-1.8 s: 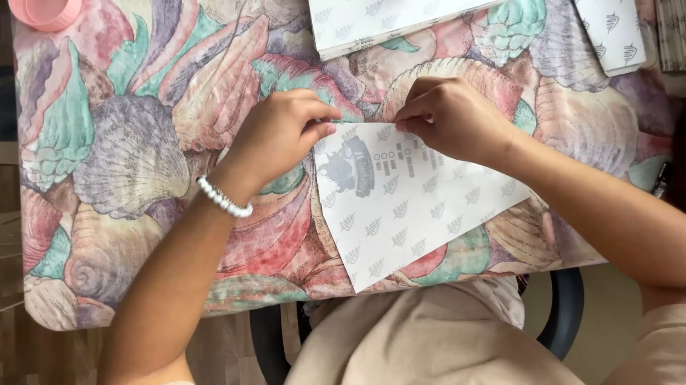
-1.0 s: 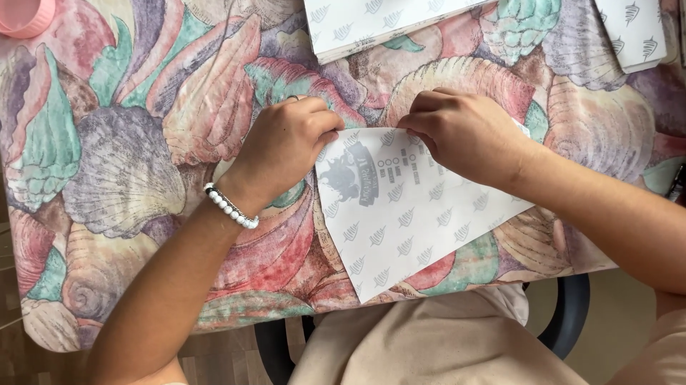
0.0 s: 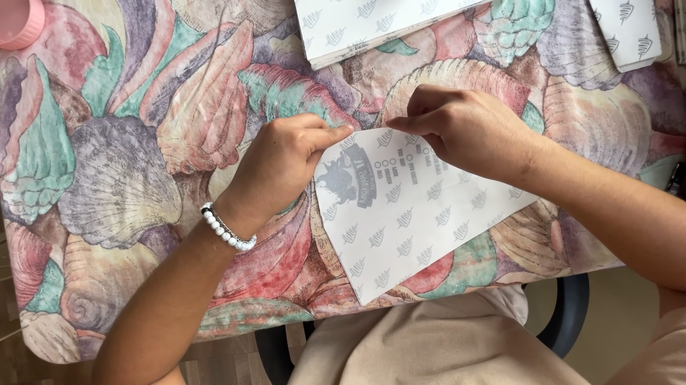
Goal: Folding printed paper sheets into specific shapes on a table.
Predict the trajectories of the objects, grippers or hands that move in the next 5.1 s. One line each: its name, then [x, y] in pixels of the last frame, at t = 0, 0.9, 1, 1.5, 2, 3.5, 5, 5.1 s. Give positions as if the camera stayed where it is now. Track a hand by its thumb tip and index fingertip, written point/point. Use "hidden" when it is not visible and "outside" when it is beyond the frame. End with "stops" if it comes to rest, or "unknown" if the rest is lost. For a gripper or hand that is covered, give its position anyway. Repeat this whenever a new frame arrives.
left hand: [326, 138]/[352, 136] [328, 131]/[332, 138] [326, 133]/[330, 140] [335, 142]/[337, 144] [337, 133]/[328, 151] [330, 173]/[351, 135] [342, 172]/[373, 130] [343, 173]/[372, 132]
right hand: [414, 126]/[398, 128] [411, 133]/[414, 136] [415, 133]/[417, 138] [408, 144]/[410, 145] [413, 149]/[369, 134] [391, 143]/[386, 132] [506, 113]/[468, 124] [490, 121]/[470, 125]

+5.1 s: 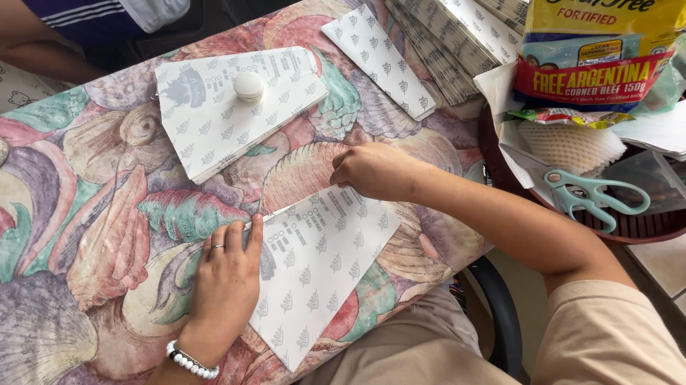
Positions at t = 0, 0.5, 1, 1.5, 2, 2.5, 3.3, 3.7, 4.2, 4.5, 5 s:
left hand: [242, 258]/[256, 218] [244, 256]/[263, 217] [244, 256]/[262, 215] [249, 252]/[264, 213] [249, 254]/[266, 217] [250, 253]/[267, 219] [267, 246]/[281, 212] [272, 241]/[289, 206] [279, 242]/[292, 205] [284, 242]/[299, 202] [294, 229]/[300, 205]
right hand: [341, 181]/[331, 188] [341, 182]/[329, 183] [343, 181]/[334, 184] [348, 183]/[349, 189] [347, 196]/[332, 196] [344, 199]/[310, 200] [349, 194]/[349, 195] [345, 197]/[323, 195] [350, 185]/[348, 189] [348, 189]/[355, 192] [345, 197]/[355, 196]

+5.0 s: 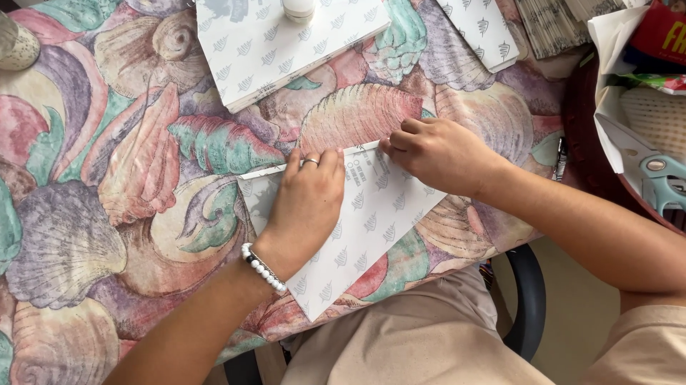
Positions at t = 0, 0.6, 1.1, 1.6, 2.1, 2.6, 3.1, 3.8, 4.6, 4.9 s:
white leaf-printed paper sheet: [345, 210] [352, 210] [349, 214] [332, 215] [334, 213] [334, 209] [334, 211] [348, 207] [351, 213] [345, 211]
left hand: [331, 181]/[340, 156] [336, 184]/[349, 154] [333, 180]/[347, 154] [311, 205]/[293, 161] [315, 203]/[302, 162] [310, 204]/[302, 161] [309, 204]/[302, 160] [346, 179]/[348, 138] [358, 166]/[361, 139] [350, 170]/[351, 157]
right hand: [392, 154]/[404, 155] [403, 146]/[396, 147] [393, 162]/[381, 159] [374, 180]/[338, 153] [369, 183]/[323, 153] [392, 168]/[341, 150] [399, 165]/[365, 161] [444, 149]/[435, 121] [426, 150]/[418, 142] [463, 125]/[488, 81]

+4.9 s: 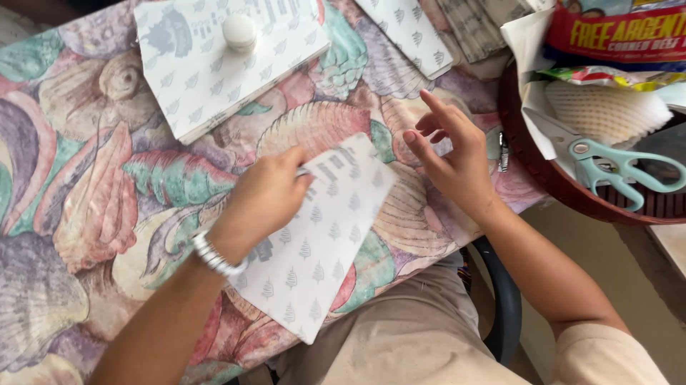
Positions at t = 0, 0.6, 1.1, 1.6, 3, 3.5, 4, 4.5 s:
white leaf-printed paper sheet: [311, 227] [215, 127] [228, 131] [258, 144] [325, 173] [342, 181] [335, 177] [337, 183]
left hand: [310, 187]/[310, 174] [175, 173]/[165, 146] [162, 202]/[159, 164] [176, 196]/[186, 190] [239, 206]/[244, 191] [271, 251]/[275, 231] [266, 246]/[272, 236] [268, 246]/[277, 238]
right hand: [407, 133]/[423, 90] [301, 158]/[291, 111] [323, 148]/[344, 144] [331, 158]/[332, 144] [312, 274]/[296, 243] [328, 267]/[305, 247] [308, 234]/[305, 231] [361, 214]/[353, 205]

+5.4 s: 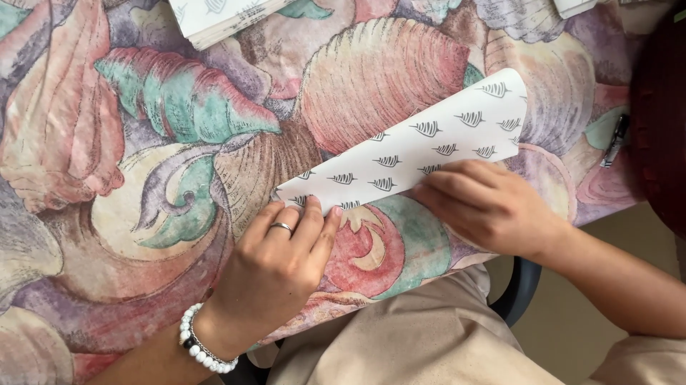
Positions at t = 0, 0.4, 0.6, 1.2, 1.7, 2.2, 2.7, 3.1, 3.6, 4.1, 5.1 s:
white leaf-printed paper sheet: [418, 144] [410, 147] [422, 143] [420, 146] [422, 144] [419, 148] [418, 149] [428, 134] [402, 153] [418, 150] [412, 156]
left hand: [323, 226]/[337, 213] [313, 220]/[325, 200] [297, 227]/[328, 201] [288, 239]/[336, 207] [304, 231]/[345, 204] [306, 233]/[344, 207] [291, 233]/[339, 207] [296, 233]/[339, 207] [294, 232]/[341, 207] [307, 225]/[365, 199] [302, 229]/[327, 201]
right hand: [429, 204]/[416, 188] [437, 190]/[430, 175] [444, 184]/[438, 173] [468, 174]/[460, 167] [425, 198]/[405, 184] [459, 178]/[456, 169] [445, 188]/[451, 175] [350, 189]/[329, 150] [418, 115]/[409, 103] [419, 194]/[401, 186] [444, 187]/[430, 147]

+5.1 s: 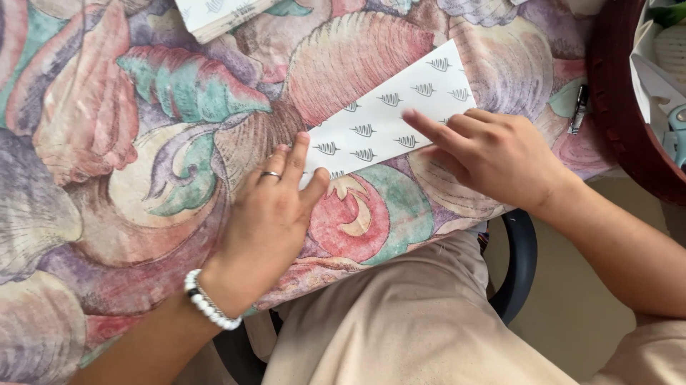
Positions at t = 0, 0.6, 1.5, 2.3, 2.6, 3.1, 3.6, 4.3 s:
white leaf-printed paper sheet: [388, 115] [387, 117] [408, 107] outside outside outside stops
white leaf-printed paper sheet: [212, 10] [212, 10] [212, 10] [212, 10] [212, 10] [212, 10] outside outside
left hand: [299, 197]/[321, 173] [293, 201]/[354, 166] [340, 180]/[318, 134] [403, 28]/[390, 46] [368, 3]/outside outside outside outside
right hand: [425, 153]/[408, 115] [448, 62]/[454, 47] [452, 84]/[444, 36] outside outside [251, 14]/[241, 4] outside outside

